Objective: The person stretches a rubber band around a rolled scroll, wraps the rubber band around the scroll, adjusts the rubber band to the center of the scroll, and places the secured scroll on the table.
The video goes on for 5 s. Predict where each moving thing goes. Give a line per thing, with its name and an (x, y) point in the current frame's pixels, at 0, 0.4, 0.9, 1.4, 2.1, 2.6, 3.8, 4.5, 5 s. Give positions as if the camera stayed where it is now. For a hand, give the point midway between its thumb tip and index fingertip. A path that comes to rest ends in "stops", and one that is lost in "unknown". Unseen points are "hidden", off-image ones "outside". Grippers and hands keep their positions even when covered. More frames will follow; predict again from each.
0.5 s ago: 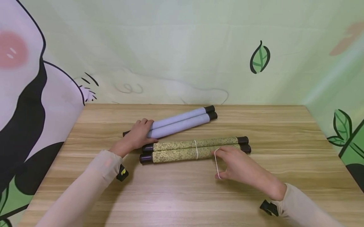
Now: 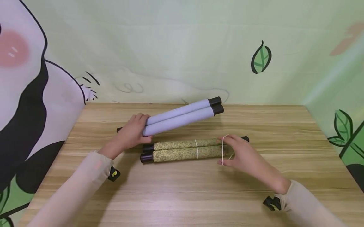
light blue rolled scroll: (172, 120) (179, 129) (184, 140) (187, 148) (186, 150) (188, 141) (186, 146) (183, 138) (183, 138)
white rubber band: (223, 150) (233, 139) (237, 136) (237, 143) (237, 150) hidden (233, 139) (230, 129) (231, 130)
left hand: (152, 126) (158, 134) (161, 140) (164, 145) (162, 144) (162, 142) (160, 148) (160, 144) (161, 145)
right hand: (213, 148) (220, 138) (226, 130) (224, 134) (228, 136) unknown

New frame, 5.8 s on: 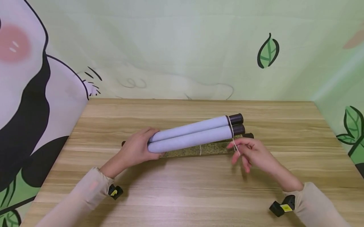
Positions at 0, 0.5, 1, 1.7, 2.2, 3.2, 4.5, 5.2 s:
light blue rolled scroll: (184, 136) (182, 138) (181, 141) (177, 146) (180, 146) (180, 152) (182, 151) (180, 145)
white rubber band: (233, 134) (231, 139) (232, 143) (231, 154) (230, 165) (233, 159) (234, 154) (228, 147)
right hand: (225, 144) (227, 143) (230, 140) (226, 147) (220, 151) (227, 145) (223, 137) (228, 132)

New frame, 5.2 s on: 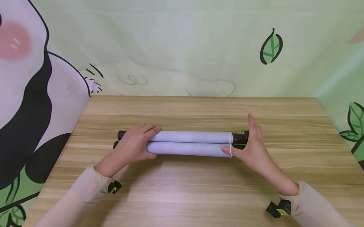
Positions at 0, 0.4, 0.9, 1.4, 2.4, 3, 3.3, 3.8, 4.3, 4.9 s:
light blue rolled scroll: (182, 143) (183, 140) (189, 138) (192, 151) (192, 159) (186, 153) (184, 146) (189, 147) (193, 148) (195, 148)
white rubber band: (230, 144) (235, 143) (237, 140) (242, 155) (240, 166) (232, 161) (230, 149) (230, 151) (231, 154) (225, 153)
left hand: (159, 139) (159, 138) (163, 137) (163, 144) (165, 146) (163, 144) (162, 142) (166, 144) (170, 144) (172, 145)
right hand: (230, 129) (229, 136) (218, 142) (230, 140) (224, 146) (222, 144) (223, 148) (217, 148) (214, 148) (213, 148)

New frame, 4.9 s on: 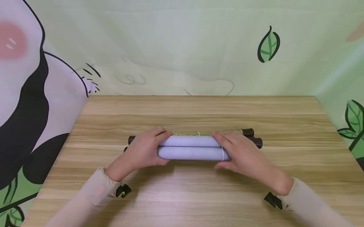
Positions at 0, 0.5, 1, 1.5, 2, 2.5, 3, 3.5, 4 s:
light blue rolled scroll: (193, 148) (198, 151) (201, 151) (204, 149) (206, 147) (211, 148) (204, 136) (197, 125) (196, 122)
white rubber band: (223, 152) (220, 156) (216, 157) (214, 153) (212, 148) (216, 152) (205, 136) (198, 125) (196, 122)
left hand: (170, 145) (174, 147) (176, 146) (179, 146) (180, 145) (178, 144) (172, 137) (168, 128) (169, 125)
right hand: (210, 147) (203, 150) (200, 149) (202, 147) (207, 146) (202, 146) (221, 133) (226, 121) (222, 117)

